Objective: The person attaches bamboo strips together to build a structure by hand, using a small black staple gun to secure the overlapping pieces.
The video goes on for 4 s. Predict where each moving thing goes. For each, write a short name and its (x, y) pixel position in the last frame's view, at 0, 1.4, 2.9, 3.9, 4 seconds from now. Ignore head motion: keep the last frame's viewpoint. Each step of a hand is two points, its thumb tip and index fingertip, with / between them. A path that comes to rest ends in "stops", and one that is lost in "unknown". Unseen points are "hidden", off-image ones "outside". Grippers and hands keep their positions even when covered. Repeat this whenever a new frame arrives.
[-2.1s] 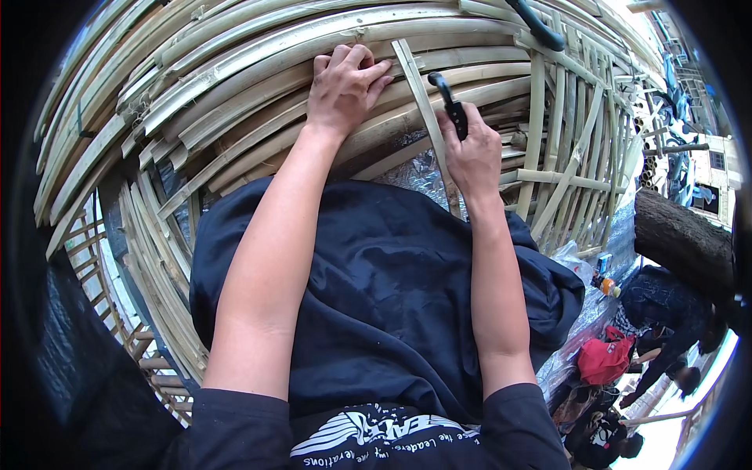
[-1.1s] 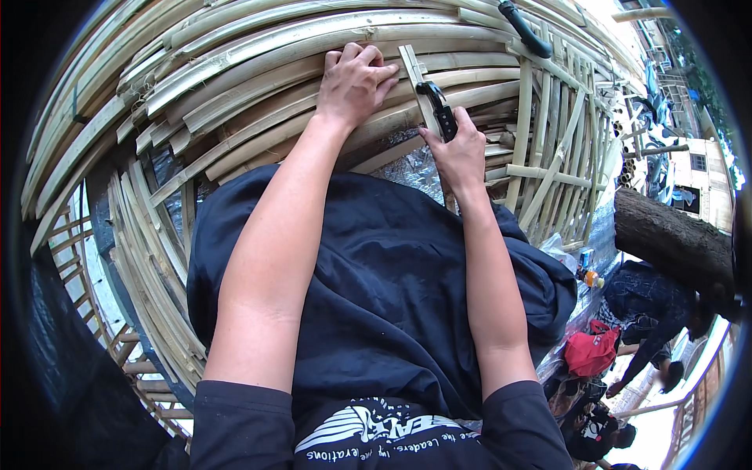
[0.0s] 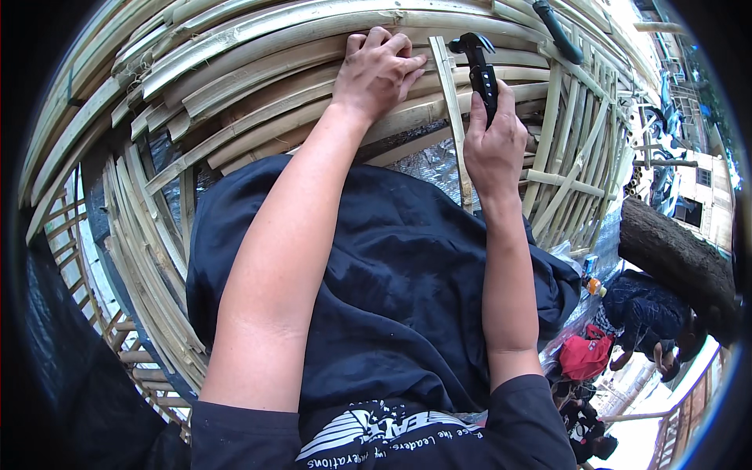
small black multi-tool claw hammer: (481, 73) (475, 81) (488, 97) (493, 98) (466, 90)
right hand: (475, 97)/(485, 84) (460, 104)/(479, 85) (471, 109)/(498, 88) (461, 110)/(480, 88) (459, 110)/(476, 88)

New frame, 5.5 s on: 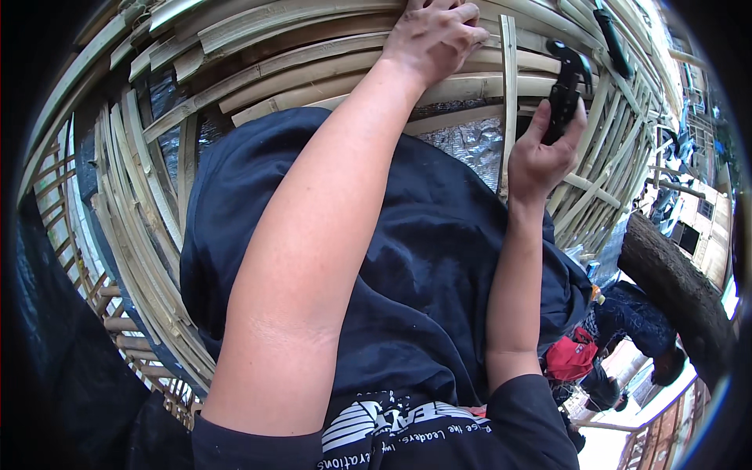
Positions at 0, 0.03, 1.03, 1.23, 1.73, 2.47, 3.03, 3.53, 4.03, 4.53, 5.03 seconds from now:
small black multi-tool claw hammer: (565, 89) (578, 90) (538, 91) (543, 100) (543, 49) (535, 49) (525, 55) (528, 57) (565, 86) (545, 91) (544, 85)
left hand: (478, 38)/(474, 41) (477, 36)/(474, 39) (474, 32)/(471, 24) (472, 33)/(471, 22) (472, 36)/(470, 26) (476, 40)/(471, 26) (476, 40)/(471, 24) (491, 56)/(499, 16) (478, 50)/(497, 18) (482, 40)/(496, 23) (485, 40)/(497, 24)
right hand: (535, 92)/(565, 81) (536, 91)/(568, 80) (520, 100)/(530, 104) (523, 103)/(531, 111) (531, 65)/(539, 65) (529, 61)/(533, 66) (518, 67)/(524, 73) (518, 67)/(521, 72) (550, 93)/(555, 94) (533, 99)/(540, 98) (529, 95)/(538, 92)

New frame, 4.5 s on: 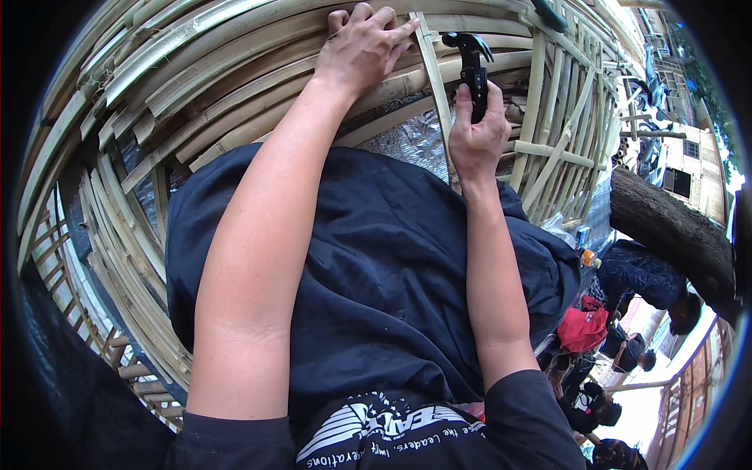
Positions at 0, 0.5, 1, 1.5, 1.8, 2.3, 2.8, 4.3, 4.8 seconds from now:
small black multi-tool claw hammer: (474, 74) (471, 68) (462, 64) (466, 61) (483, 58) (458, 53) (462, 48) (468, 54) (463, 69)
right hand: (462, 85)/(472, 81) (458, 82)/(468, 76) (457, 81)/(470, 75) (453, 76)/(464, 70) (464, 73)/(474, 73) (460, 65)/(474, 69) (451, 66)/(465, 64) (457, 68)/(470, 68) (452, 83)/(463, 85)

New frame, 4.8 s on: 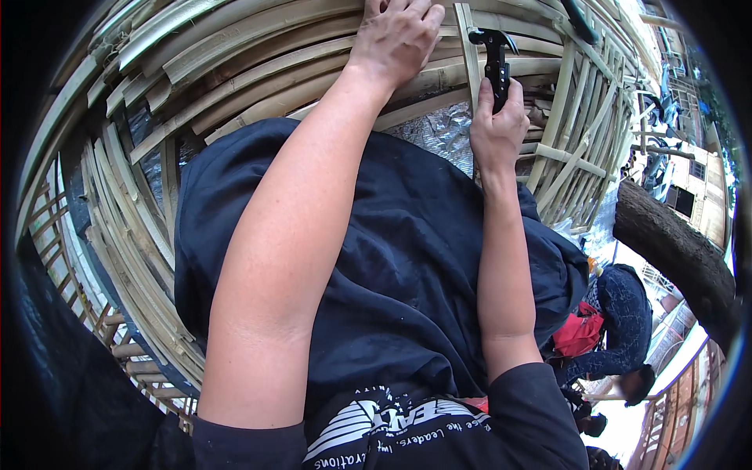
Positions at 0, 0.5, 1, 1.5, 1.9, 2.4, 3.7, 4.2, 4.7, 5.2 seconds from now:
small black multi-tool claw hammer: (497, 67) (499, 65) (509, 68) (503, 69) (498, 74) (502, 72) (526, 39) (554, 72) (509, 77) (519, 74)
left hand: (433, 28)/(441, 14) (401, 34)/(400, 22) (410, 26)/(416, 21) (444, 36)/(425, 22) (442, 42)/(426, 31) (439, 43)/(427, 34) (443, 45)/(431, 34) (440, 44)/(424, 36) (442, 45)/(425, 31) (436, 42)/(423, 27)
right hand: (486, 79)/(495, 82) (488, 76)/(492, 80) (497, 78)/(500, 85) (493, 80)/(499, 85) (489, 84)/(497, 88) (494, 82)/(499, 84) (512, 49)/(519, 50) (529, 78)/(538, 78) (497, 85)/(506, 84) (504, 85)/(523, 79)

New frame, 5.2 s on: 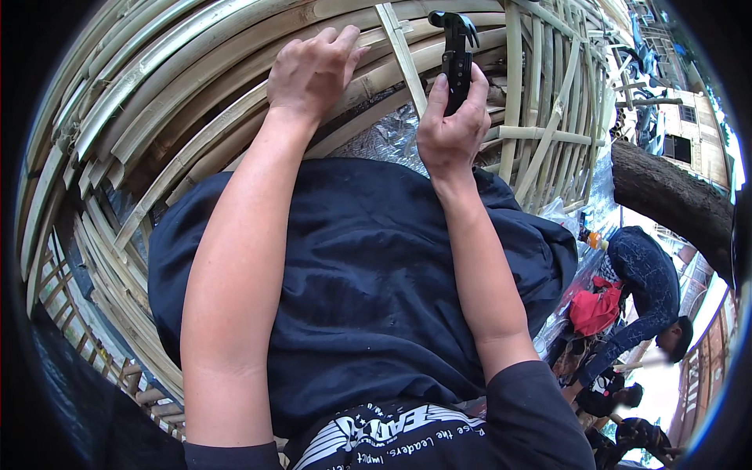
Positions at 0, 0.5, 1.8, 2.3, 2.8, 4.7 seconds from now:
small black multi-tool claw hammer: (456, 60) (456, 79) (457, 63) (436, 58) (435, 59) (542, 63)
right hand: (442, 77)/(462, 64) (450, 86)/(437, 87) (430, 83)/(455, 68) (438, 75)/(462, 63) (429, 83)/(447, 70) (463, 69)/(486, 71)

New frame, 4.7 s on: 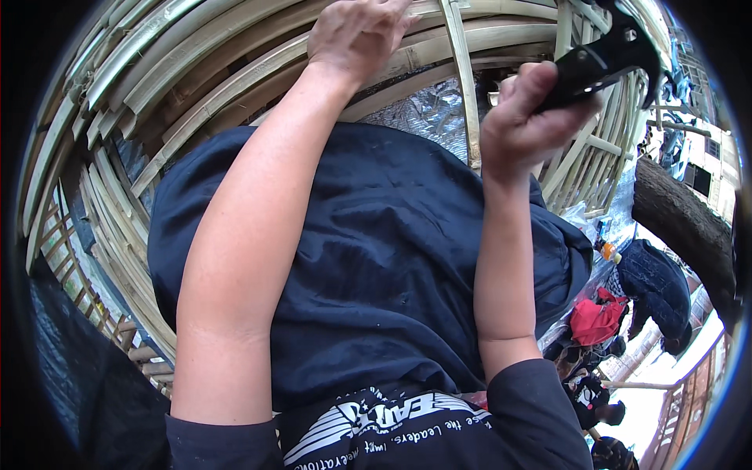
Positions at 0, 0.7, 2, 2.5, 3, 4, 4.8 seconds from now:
small black multi-tool claw hammer: (596, 63) (581, 64) (556, 62) (529, 50) (477, 44) (489, 66) (506, 65)
left hand: (408, 18)/(397, 13) (412, 15)/(400, 10) (415, 17)/(401, 9) (413, 17)/(400, 10) (416, 19)/(403, 12) (414, 25)/(408, 11) (421, 22)/outside
right hand: (516, 52)/(538, 59) (513, 59)/(532, 62) (505, 57)/(522, 65) (501, 61)/(521, 67) (475, 65)/(497, 66) (476, 88)/(492, 85) (485, 84)/(504, 82)

